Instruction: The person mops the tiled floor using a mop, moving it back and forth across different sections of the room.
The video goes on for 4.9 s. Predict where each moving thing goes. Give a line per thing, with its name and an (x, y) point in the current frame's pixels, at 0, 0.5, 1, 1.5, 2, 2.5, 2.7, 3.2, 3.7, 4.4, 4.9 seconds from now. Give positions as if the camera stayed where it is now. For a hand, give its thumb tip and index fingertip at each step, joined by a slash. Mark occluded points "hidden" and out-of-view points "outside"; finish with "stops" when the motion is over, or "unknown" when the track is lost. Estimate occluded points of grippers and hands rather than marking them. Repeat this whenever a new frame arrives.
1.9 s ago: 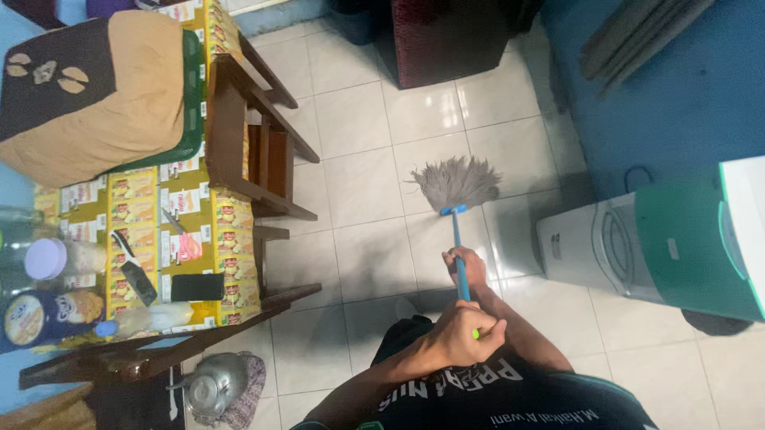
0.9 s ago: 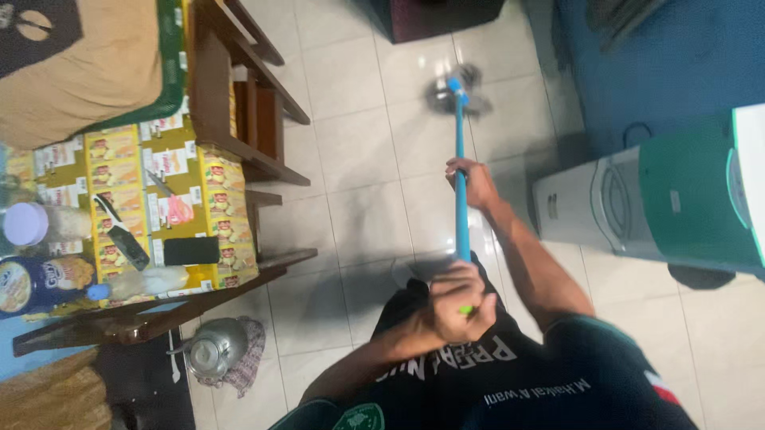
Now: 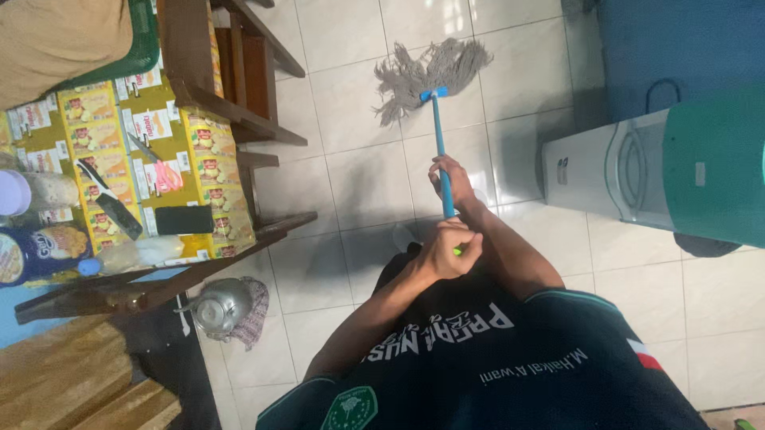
string mop with blue handle: (439, 134) (429, 163) (429, 94) (440, 57) (439, 58) outside outside (352, 35) (333, 22) (319, 17) (323, 50)
left hand: (481, 238)/(464, 250) (493, 290)/(475, 300) (471, 189)/(457, 206) (519, 121)/(496, 143) (541, 89)/(519, 119) (486, 57)/(463, 85) (472, 54)/(449, 78) (410, 89)/(390, 114) (367, 91)/(361, 111) (325, 67)/(326, 75) (366, 107)/(355, 130)
right hand: (432, 176)/(434, 174) (432, 204)/(434, 202) (423, 142)/(428, 139) (440, 107)/(439, 109) (437, 110)/(439, 114) (406, 32)/(404, 40) (388, 6)/(386, 15) (369, 89)/(373, 97) (353, 80)/(355, 87) (336, 83)/(347, 77) (349, 96)/(354, 101)

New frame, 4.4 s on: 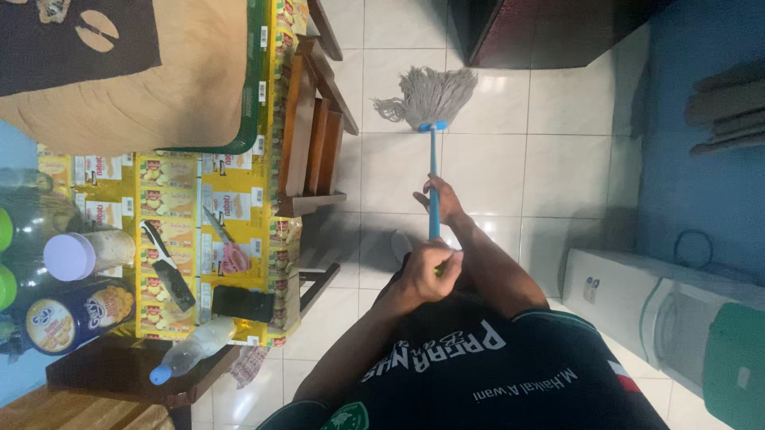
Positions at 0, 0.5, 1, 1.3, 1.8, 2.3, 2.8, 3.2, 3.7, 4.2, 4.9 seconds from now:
string mop with blue handle: (433, 160) (432, 195) (447, 220) (458, 233) (456, 262) (446, 251) (410, 293) (392, 300) (385, 302) (378, 334) (369, 342)
left hand: (458, 256)/(452, 255) (498, 315)/(479, 327) (525, 335)/(502, 347) (543, 352)/(521, 365) (529, 379)/(510, 396) (506, 378)/(489, 393) (460, 413)/(449, 422) outside outside outside outside
right hand: (417, 196)/(429, 192) (431, 218)/(432, 219) (438, 240)/(445, 241) (449, 244)/(450, 248) (439, 272)/(446, 276) (432, 266)/(435, 264) (408, 291)/(410, 289) (391, 299)/(398, 297) (381, 308)/(387, 305) (383, 331)/(388, 329) (376, 373)/(384, 350)

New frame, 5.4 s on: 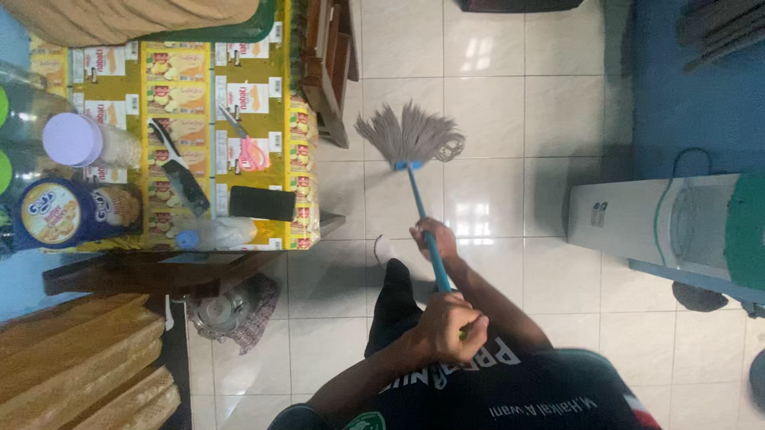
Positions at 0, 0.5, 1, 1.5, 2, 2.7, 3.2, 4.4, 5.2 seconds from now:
string mop with blue handle: (418, 201) (455, 217) (473, 272) (465, 272) (428, 295) (419, 314) (417, 336) (481, 349) (579, 388)
left hand: (486, 324)/(473, 336) (522, 349)/(503, 358) (570, 405)/(548, 414) (541, 401)/(528, 417) outside outside outside outside outside
right hand: (413, 229)/(420, 232) (440, 244)/(444, 242) (463, 290)/(463, 288) (446, 287)/(452, 288) (417, 293)/(420, 295) (410, 317)/(414, 318) (410, 329)/(414, 333) (457, 340)/(460, 340) (528, 367)/(528, 371)

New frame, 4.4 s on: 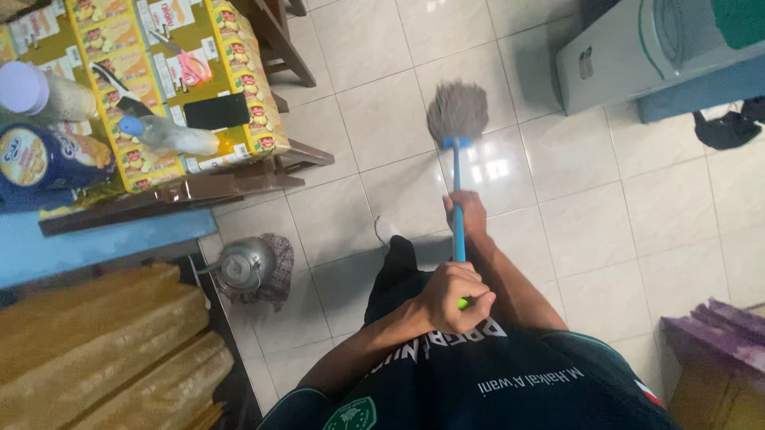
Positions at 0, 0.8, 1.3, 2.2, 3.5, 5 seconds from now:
string mop with blue handle: (457, 174) (573, 192) (588, 176) (601, 203) (632, 247) (671, 222)
left hand: (486, 299)/(466, 312) (669, 311)/(642, 322) (669, 294)/(654, 305) (700, 315)/(676, 328) (676, 375)/(646, 384) outside
right hand: (446, 198)/(449, 199) (529, 211)/(531, 218) (536, 201)/(542, 199) (545, 215)/(549, 221) (575, 255)/(579, 262) (607, 240)/(613, 239)

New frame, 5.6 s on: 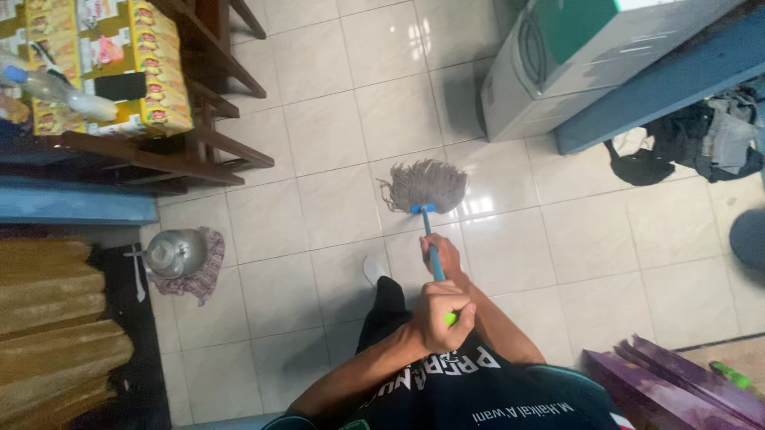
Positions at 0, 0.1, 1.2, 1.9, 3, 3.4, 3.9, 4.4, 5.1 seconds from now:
string mop with blue handle: (428, 227) (424, 218) (384, 210) (359, 197) (373, 170) (374, 190) (349, 194) (322, 201) (276, 225)
left hand: (470, 307)/(456, 322) (464, 303)/(448, 317) (419, 337)/(398, 337) (385, 304)/(372, 317) (418, 251)/(406, 267) (407, 273)/(389, 282) (365, 275)/(350, 291) (317, 297)/(314, 306) (295, 332)/(286, 343)
right hand: (421, 241)/(424, 245) (419, 232)/(422, 234) (392, 236)/(394, 237) (372, 227)/(374, 223) (381, 199)/(381, 200) (380, 213)/(384, 217) (353, 216)/(361, 217) (336, 220)/(341, 218) (301, 246)/(309, 249)

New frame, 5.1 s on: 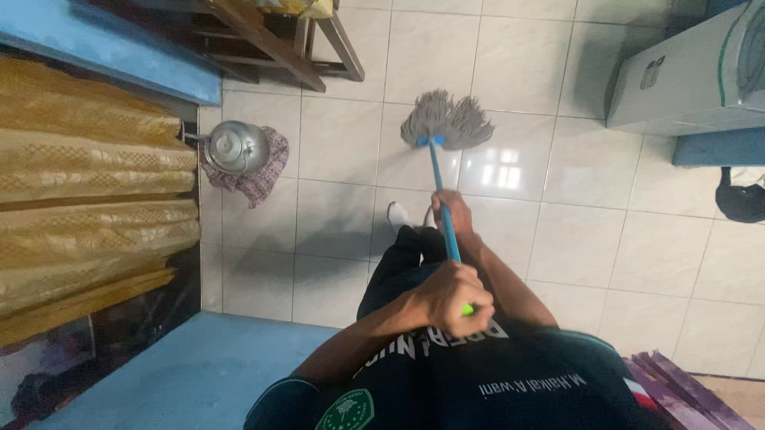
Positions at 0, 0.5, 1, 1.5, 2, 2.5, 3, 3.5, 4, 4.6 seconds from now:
string mop with blue handle: (438, 174) (440, 162) (434, 165) (397, 190) (340, 172) (367, 201) (417, 211) (477, 206) (511, 237) (570, 258)
left hand: (486, 313)/(467, 319) (503, 289)/(481, 306) (509, 296)/(490, 307) (486, 303)/(463, 318) (387, 288)/(375, 301) (359, 343)/(339, 346) (378, 333)/(359, 332) (431, 326)/(413, 327) (488, 369)/(467, 358) (551, 360)/(530, 357)
right hand: (432, 198)/(434, 201) (428, 196)/(434, 198) (429, 193)/(430, 197) (399, 215)/(406, 218) (352, 195)/(357, 195) (377, 218)/(378, 224) (406, 221)/(409, 225) (447, 217)/(450, 219) (479, 242)/(479, 244) (510, 247)/(516, 256)

